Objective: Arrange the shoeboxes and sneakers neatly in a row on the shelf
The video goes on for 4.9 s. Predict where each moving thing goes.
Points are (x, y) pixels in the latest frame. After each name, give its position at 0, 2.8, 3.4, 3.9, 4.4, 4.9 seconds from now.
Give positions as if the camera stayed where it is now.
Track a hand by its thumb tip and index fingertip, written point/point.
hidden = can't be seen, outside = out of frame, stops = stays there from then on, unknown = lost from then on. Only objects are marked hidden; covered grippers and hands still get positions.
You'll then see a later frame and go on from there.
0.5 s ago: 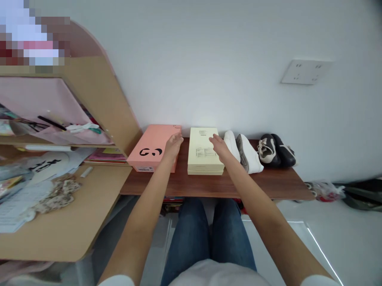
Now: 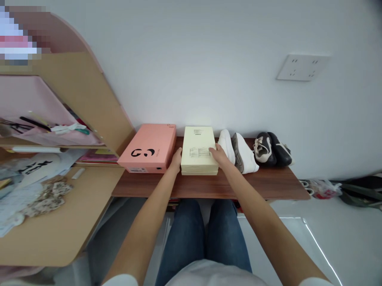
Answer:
pale yellow shoebox: (199, 149) (202, 144) (200, 140) (195, 143) (194, 148) (193, 149)
left hand: (181, 148)/(185, 150) (185, 153)/(191, 154) (186, 149)/(188, 148) (185, 148)/(182, 142) (184, 151)/(182, 146) (184, 152)/(181, 148)
right hand: (210, 150)/(211, 144) (215, 146)/(216, 136) (213, 140)/(213, 137) (212, 148)/(208, 143) (209, 153)/(206, 149) (208, 155)/(204, 150)

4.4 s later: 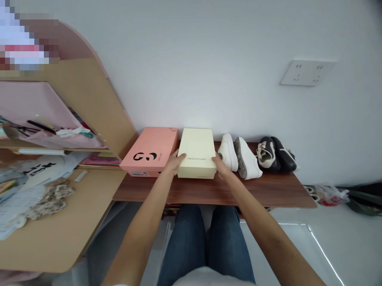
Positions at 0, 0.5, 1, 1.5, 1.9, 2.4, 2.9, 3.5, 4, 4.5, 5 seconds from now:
white sneaker: (228, 152) (228, 152) (228, 152) (228, 152) (228, 152) (242, 152) (246, 152) (234, 149) (227, 148) (224, 150) (222, 151)
white sneaker: (248, 159) (248, 159) (248, 159) (248, 159) (248, 159) (247, 158) (250, 157) (246, 152) (241, 151) (238, 153) (238, 153)

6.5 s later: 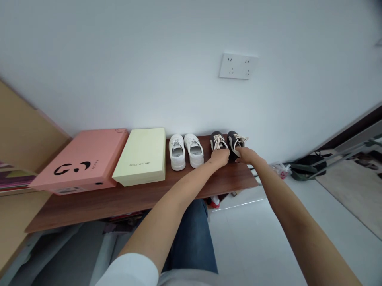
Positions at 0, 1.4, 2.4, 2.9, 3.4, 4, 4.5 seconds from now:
pink shoebox: (82, 160) (82, 160) (82, 160) (80, 161) (49, 166) (80, 162) (81, 162)
left hand: (228, 161)/(227, 156) (219, 151)/(216, 146) (82, 239)/(84, 235) unknown
right hand: (237, 163)/(237, 155) (227, 152)/(227, 149) (157, 196)/(159, 194) (89, 173)/(105, 170) (94, 221)/(96, 224) (158, 187)/(160, 185) (161, 168)/(166, 159)

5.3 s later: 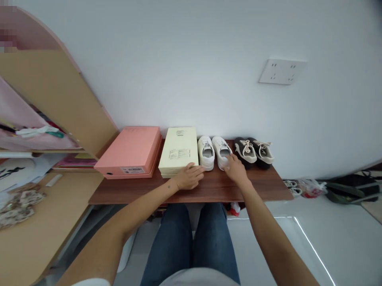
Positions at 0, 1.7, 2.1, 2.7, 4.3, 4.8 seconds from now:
white sneaker: (223, 152) (233, 157) stops
black sneaker with cream laces: (245, 151) (259, 153) (256, 163) stops
left hand: (200, 181)/(207, 181) (258, 157)/(260, 160) (225, 193)/(222, 178) (169, 164)/(165, 157) (106, 159)/(109, 162) (107, 160)/(112, 159)

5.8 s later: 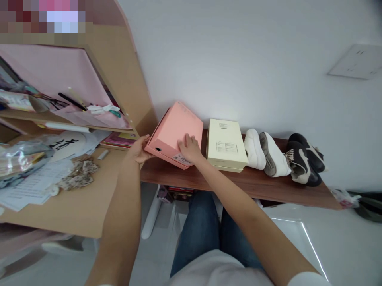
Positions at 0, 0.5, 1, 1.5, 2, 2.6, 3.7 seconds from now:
pink shoebox: (175, 134) (176, 133) (180, 133) (184, 133) (177, 137) (173, 139) (180, 138)
left hand: (151, 137)/(157, 138) (155, 132)/(165, 130) (168, 137)/(174, 138) (170, 146)/(173, 147) (155, 143)/(157, 135) (153, 141)/(152, 133) (168, 130)/(163, 119)

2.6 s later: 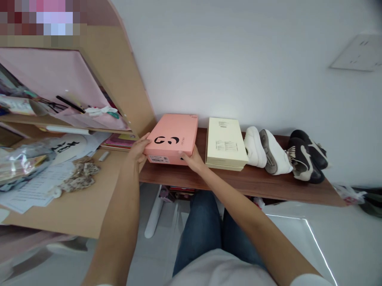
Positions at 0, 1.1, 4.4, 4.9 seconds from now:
left hand: (152, 142)/(151, 134) (166, 131)/(161, 120) (209, 145)/(207, 141) (204, 148)/(203, 143)
right hand: (179, 153)/(188, 141) (213, 145)/(219, 131) unknown

